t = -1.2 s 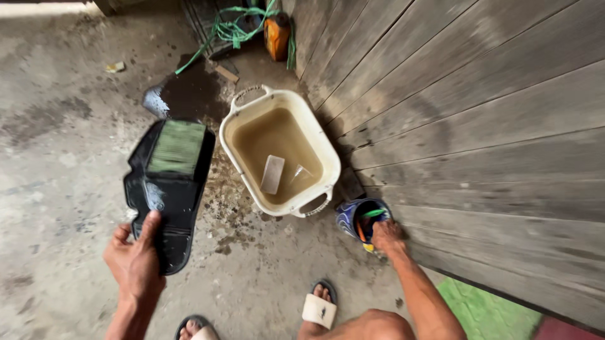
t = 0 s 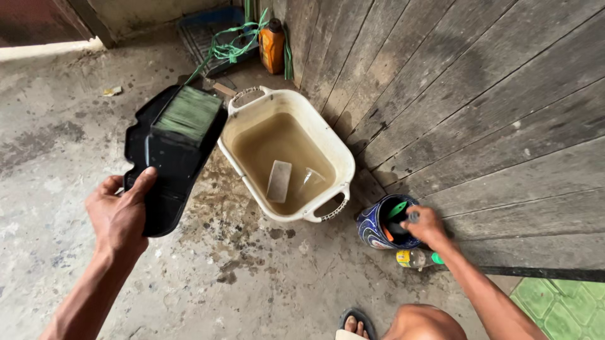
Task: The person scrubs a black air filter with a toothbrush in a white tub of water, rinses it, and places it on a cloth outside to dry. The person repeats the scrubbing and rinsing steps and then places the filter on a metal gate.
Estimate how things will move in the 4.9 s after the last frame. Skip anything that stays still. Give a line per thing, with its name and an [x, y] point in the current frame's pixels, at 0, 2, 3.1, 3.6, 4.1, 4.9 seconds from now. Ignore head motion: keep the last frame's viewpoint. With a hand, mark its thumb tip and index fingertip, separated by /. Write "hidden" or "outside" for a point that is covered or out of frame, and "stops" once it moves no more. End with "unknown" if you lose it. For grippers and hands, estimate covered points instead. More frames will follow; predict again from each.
black air filter with green pleats: [174, 156] [189, 166] [177, 172] [189, 177] [196, 181] [233, 215]
grey scrubbing sponge: [408, 220] [305, 149] [230, 143] [247, 137] [263, 117] hidden
left hand: [149, 171]/[143, 180] [163, 203]/[149, 208] [177, 218]/[168, 217] [170, 221]/[153, 220] [177, 222]/[167, 222] [205, 241]/[196, 237]
right hand: [402, 222]/[405, 217] [312, 135]/[303, 132] [241, 127]/[232, 155] [262, 115]/[255, 125] [255, 113]/[253, 104] [208, 178]/[210, 186]

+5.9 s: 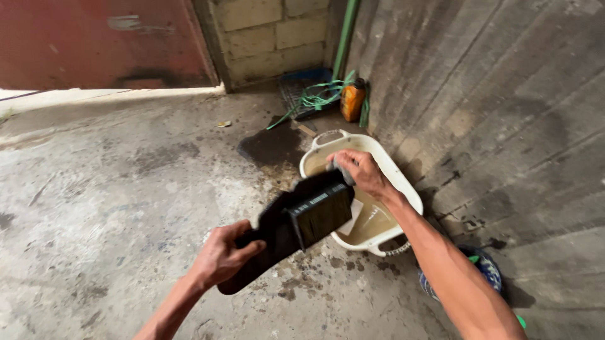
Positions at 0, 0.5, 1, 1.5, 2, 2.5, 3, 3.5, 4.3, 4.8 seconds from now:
black air filter with green pleats: [293, 225] [273, 208] [317, 232] [303, 227] [277, 213] [263, 200] [264, 203] [260, 203] [249, 198] [260, 201]
grey scrubbing sponge: [341, 170] [441, 247] hidden hidden hidden [461, 285] stops
orange toothbrush: [457, 287] [457, 287] [452, 265] [447, 245] [359, 194] [314, 198] [317, 187] [306, 217] [296, 243] [493, 285]
left hand: [260, 244]/[249, 249] [242, 234]/[237, 234] [285, 248]/[267, 253] [275, 244]/[268, 247] [258, 234]/[250, 244] [250, 224]/[247, 227] [251, 226]/[248, 224] [249, 222]/[245, 222] [235, 216]/[235, 220] [242, 221]/[234, 235]
right hand: [338, 157]/[329, 163] [437, 230]/[441, 243] [445, 288]/[452, 283] [463, 272]/[467, 275] [363, 215]/[363, 204] [323, 210]/[319, 198] [320, 207]/[315, 195] [313, 232]/[311, 226] [318, 265]/[305, 259] [515, 304]/[509, 297]

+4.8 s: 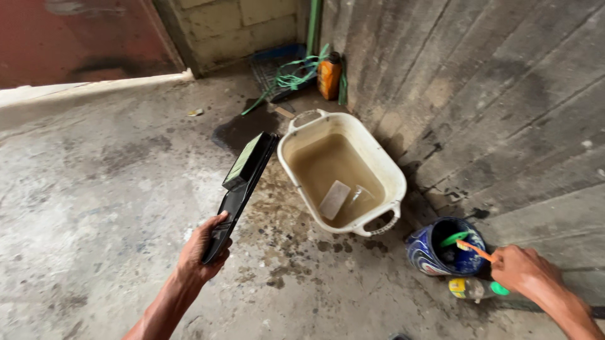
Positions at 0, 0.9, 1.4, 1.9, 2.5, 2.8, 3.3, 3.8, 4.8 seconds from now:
black air filter with green pleats: [240, 191] [294, 167] [304, 164] [303, 184] [301, 187] [301, 186] [304, 185] [283, 182] [256, 223]
orange toothbrush: [478, 251] [464, 257] [455, 260] stops
left hand: [223, 213]/[217, 228] [286, 182]/[279, 186] [299, 185]/[292, 190] [304, 204]/[290, 203] [300, 206]/[288, 205] [300, 205]/[293, 201] [304, 203]/[298, 199] [277, 203]/[275, 202] [235, 239]/[215, 246]
right hand: [499, 267]/[494, 261] [349, 188]/[351, 194] [318, 183]/[312, 187] [316, 201]/[312, 202] [319, 202]/[322, 196] [319, 200]/[316, 196] [320, 199]/[316, 199] [305, 194]/[303, 195] [305, 193]/[301, 196]

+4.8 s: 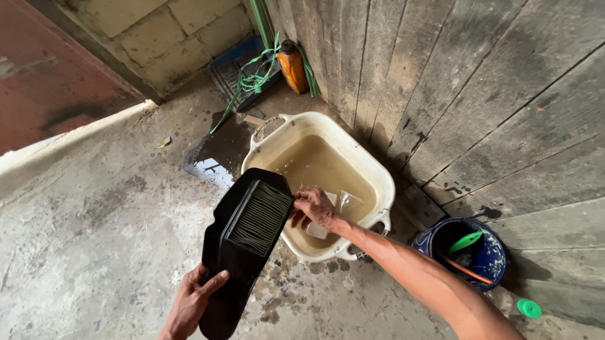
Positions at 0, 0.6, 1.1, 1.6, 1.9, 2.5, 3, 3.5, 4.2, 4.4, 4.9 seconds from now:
black air filter with green pleats: [244, 249] [241, 264] [249, 272] [264, 267] [279, 259] [295, 262] [313, 294] [372, 269] [354, 258] [346, 220] [329, 186]
left hand: [225, 271]/[205, 283] [220, 280]/[215, 291] [230, 283]/[227, 293] [241, 277]/[239, 288] [253, 263]/[245, 288] [261, 255]/[267, 259] [295, 236]/[294, 257] [329, 178]/[316, 172] [310, 183]/[323, 193] [272, 194]/[289, 202] [277, 169]/[273, 172]
right hand: [293, 205]/[289, 208] [302, 194]/[298, 202] [290, 190]/[286, 193] [302, 201]/[301, 203] [314, 198]/[319, 203] [330, 197]/[333, 199] [335, 222]/[337, 226] [389, 207]/[399, 216] [392, 191]/[389, 199] [402, 185]/[394, 190] [395, 193]/[386, 196]

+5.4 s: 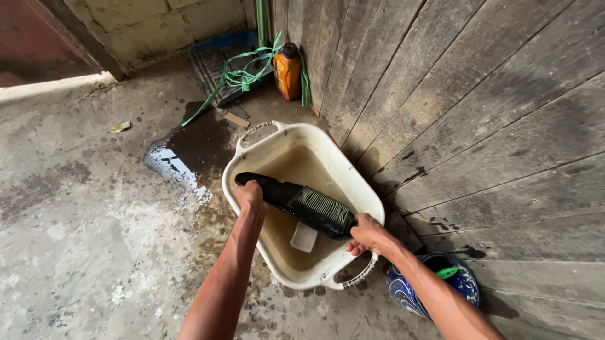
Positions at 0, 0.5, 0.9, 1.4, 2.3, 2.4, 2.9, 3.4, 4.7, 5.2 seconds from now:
black air filter with green pleats: [297, 202] [295, 205] [282, 204] [257, 207] [268, 207] [266, 202] [256, 180] [255, 177] [263, 182] [261, 180]
clear plastic cup: [337, 218] [337, 218] [337, 218] [337, 218] [337, 218] [337, 218] [320, 217] [309, 216] [316, 215] [314, 218]
left hand: [253, 179]/[253, 178] [252, 180]/[256, 181] [237, 183]/[238, 183] [192, 204]/[208, 195] [230, 236]/[227, 232] [232, 233]/[227, 236] [252, 211]/[251, 203] [250, 209]/[252, 200] [257, 214]/[261, 206] [257, 213]/[262, 206]
right hand: [358, 233]/[359, 219] [357, 236]/[356, 225] [344, 233]/[343, 223] [330, 225]/[328, 218] [324, 158]/[322, 145] [325, 150]/[322, 138] [318, 192]/[318, 198] [308, 219]/[302, 207] [324, 233]/[312, 199] [311, 240]/[306, 207]

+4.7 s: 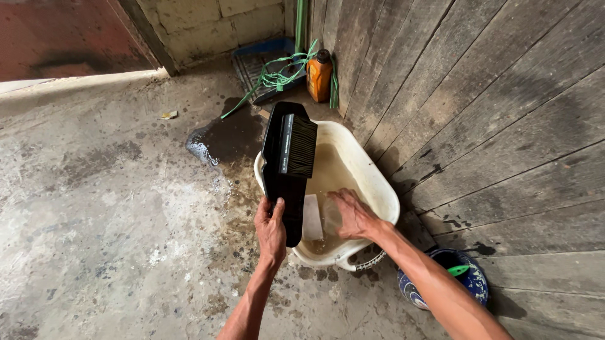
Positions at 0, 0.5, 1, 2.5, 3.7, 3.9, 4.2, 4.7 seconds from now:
black air filter with green pleats: [287, 172] [285, 171] [297, 173] [298, 183] [282, 191] [291, 191] [295, 194] [280, 182]
clear plastic cup: [333, 212] [330, 213] [315, 204] hidden [342, 187] [342, 187] [342, 187] hidden
left hand: [280, 200]/[284, 194] [280, 200]/[284, 194] [292, 199]/[295, 191] [294, 206]/[294, 199] [281, 209]/[280, 208] [287, 210]/[286, 210] [290, 213]/[289, 213] [271, 205]/[269, 217]
right hand: [339, 230]/[330, 196] [327, 233]/[324, 201] [312, 220]/[321, 180] [323, 180]/[325, 182] [328, 212]/[304, 194] [321, 200]/[288, 183] [330, 213]/[301, 189] [332, 196]/[333, 196]

